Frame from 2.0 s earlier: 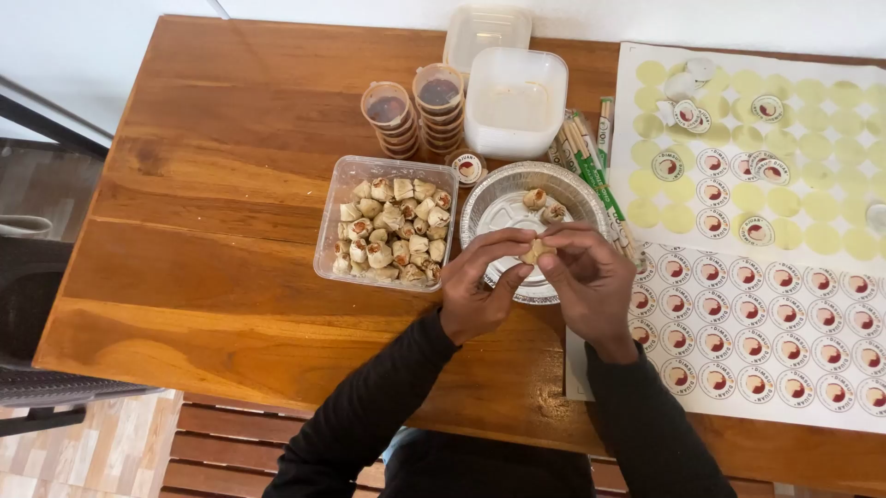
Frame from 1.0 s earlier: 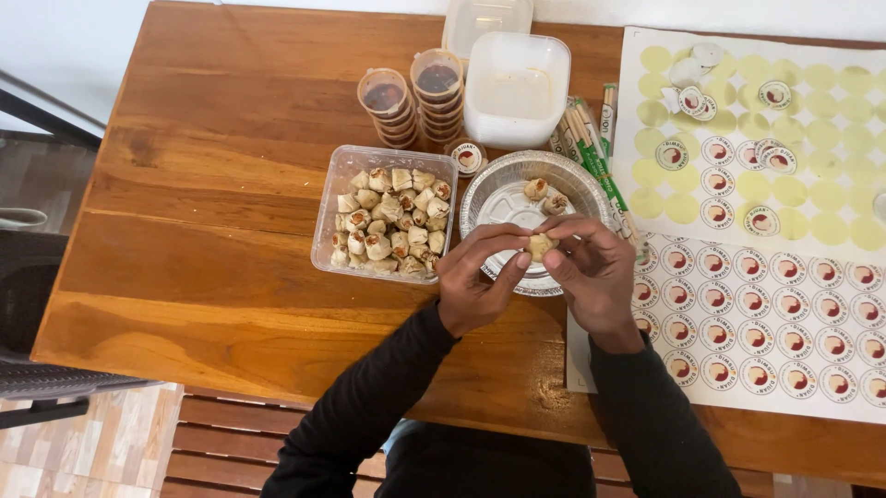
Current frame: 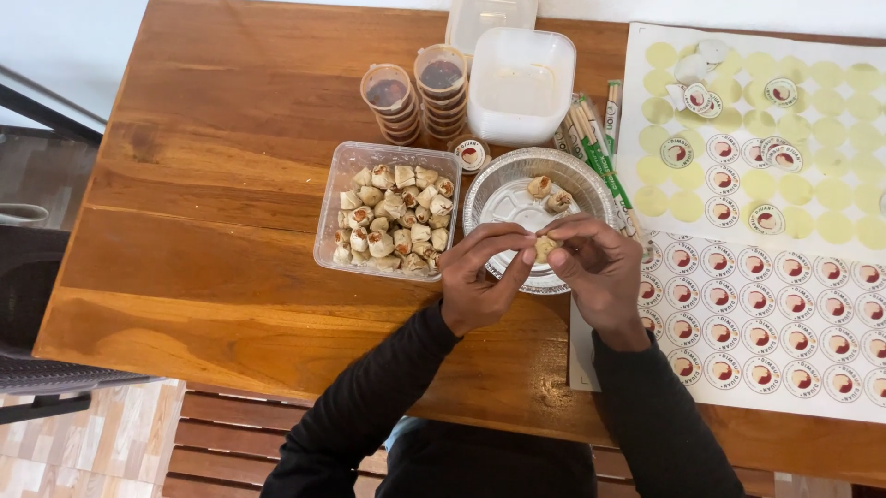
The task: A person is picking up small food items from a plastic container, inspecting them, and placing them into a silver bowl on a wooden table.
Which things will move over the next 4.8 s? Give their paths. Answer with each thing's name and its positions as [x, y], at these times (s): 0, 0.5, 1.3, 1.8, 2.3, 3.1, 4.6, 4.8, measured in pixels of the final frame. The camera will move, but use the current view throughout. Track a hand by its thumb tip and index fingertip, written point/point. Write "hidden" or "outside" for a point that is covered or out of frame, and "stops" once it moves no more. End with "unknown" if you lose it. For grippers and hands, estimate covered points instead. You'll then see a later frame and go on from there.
left hand: [532, 246]/[535, 238] [528, 245]/[533, 240] [531, 247]/[531, 240] [540, 249]/[529, 240] [534, 246]/[533, 239] [533, 247]/[535, 243] [541, 263]/[529, 230] [546, 263]/[532, 229]

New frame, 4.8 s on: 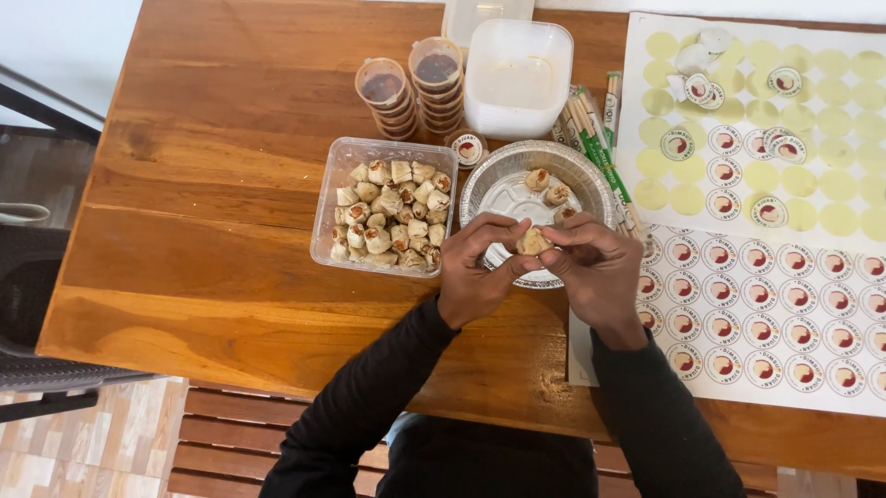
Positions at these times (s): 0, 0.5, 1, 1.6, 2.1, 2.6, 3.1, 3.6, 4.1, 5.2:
left hand: [543, 259]/[529, 225] [532, 250]/[538, 224] [536, 250]/[534, 231] [535, 239]/[528, 219] [533, 238]/[528, 209] [537, 241]/[533, 217] [534, 240]/[529, 220] [531, 238]/[523, 223] [529, 237]/[527, 232] [524, 238]/[527, 229]
right hand: [539, 252]/[547, 232] [547, 246]/[552, 228] [542, 248]/[544, 231] [540, 243]/[553, 225] [533, 245]/[548, 229] [547, 236]/[549, 210] [541, 240]/[547, 222] [541, 239]/[547, 221] [539, 239]/[545, 223] [552, 242]/[547, 227]

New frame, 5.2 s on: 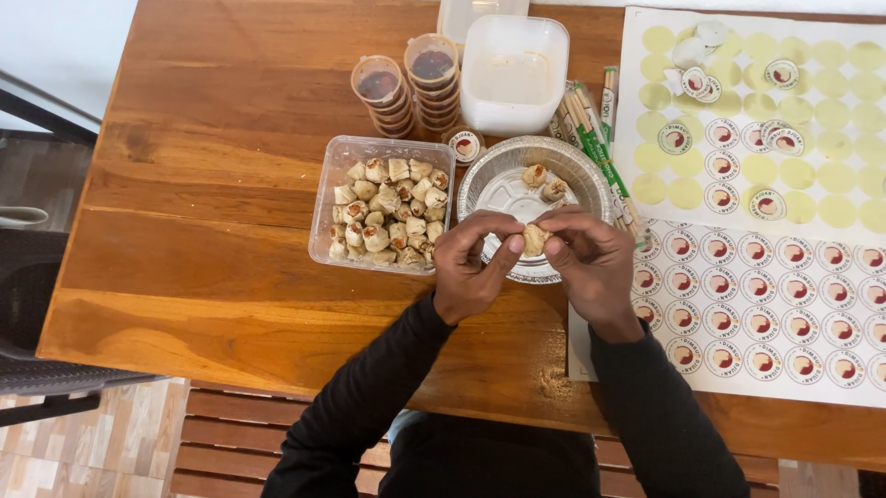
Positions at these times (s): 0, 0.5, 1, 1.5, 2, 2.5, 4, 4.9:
small beige dumpling: [534, 239] [534, 241] [534, 241] [535, 234] [531, 223] [545, 225] [530, 224] [533, 229]
right hand: [548, 237]/[544, 222] [548, 236]/[542, 222] [551, 235]/[541, 222] [532, 245]/[533, 214] [529, 245]/[541, 206] [549, 226]/[550, 210] [533, 235]/[535, 212] [529, 235]/[532, 215]

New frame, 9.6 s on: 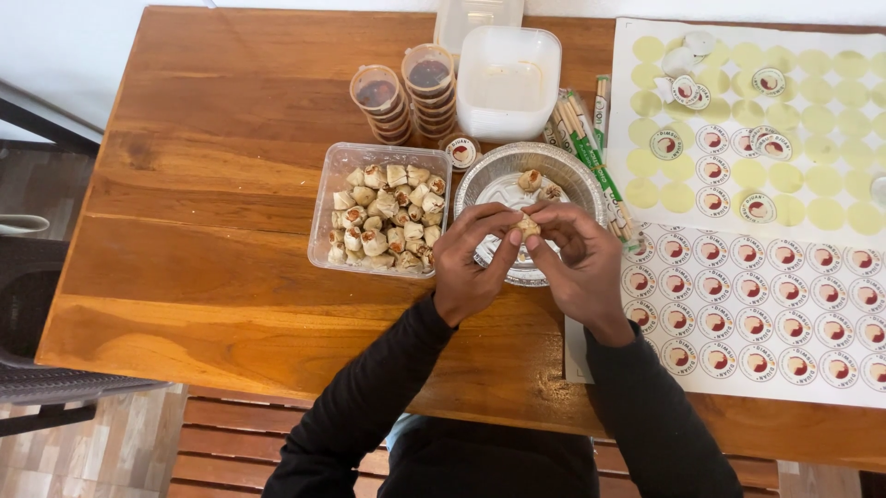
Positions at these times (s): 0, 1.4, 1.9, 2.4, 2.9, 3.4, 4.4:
right hand: [527, 238]/[533, 220] [541, 233]/[540, 209] [540, 229]/[539, 213] [529, 238]/[538, 223] [524, 240]/[530, 226] [524, 237]/[528, 224] [546, 229]/[550, 213]

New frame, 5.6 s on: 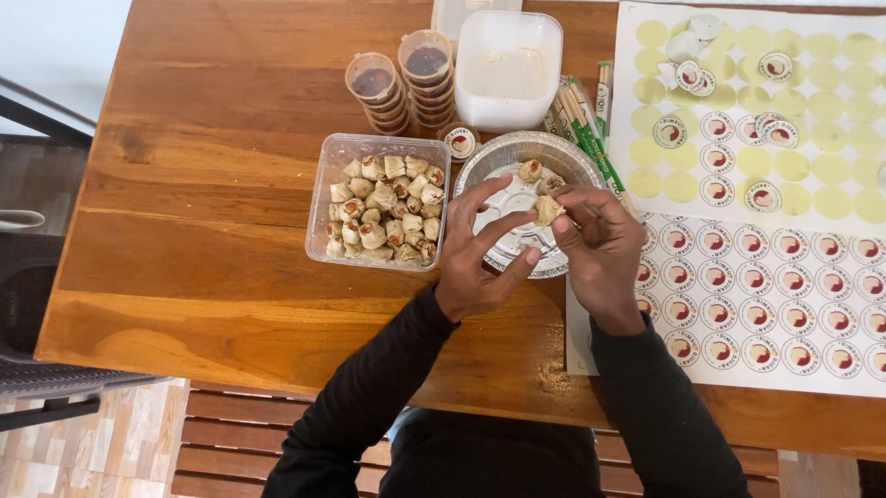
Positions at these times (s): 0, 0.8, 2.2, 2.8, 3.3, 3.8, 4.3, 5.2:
small beige dumpling: [547, 210] [536, 214] [539, 212] [538, 212] [530, 221] [523, 227] [527, 222] [560, 214]
left hand: [539, 249]/[536, 216] [538, 249]/[531, 208] [534, 243]/[532, 208] [529, 241]/[523, 209] [538, 246]/[523, 220] [532, 237]/[513, 224] [526, 234]/[512, 210] [525, 221]/[523, 204]
right hand: [556, 216]/[562, 203] [547, 219]/[552, 204] [549, 219]/[556, 204] [550, 217]/[555, 202] [541, 223]/[542, 208] [536, 232]/[538, 216] [537, 226]/[539, 208] [556, 218]/[568, 202]

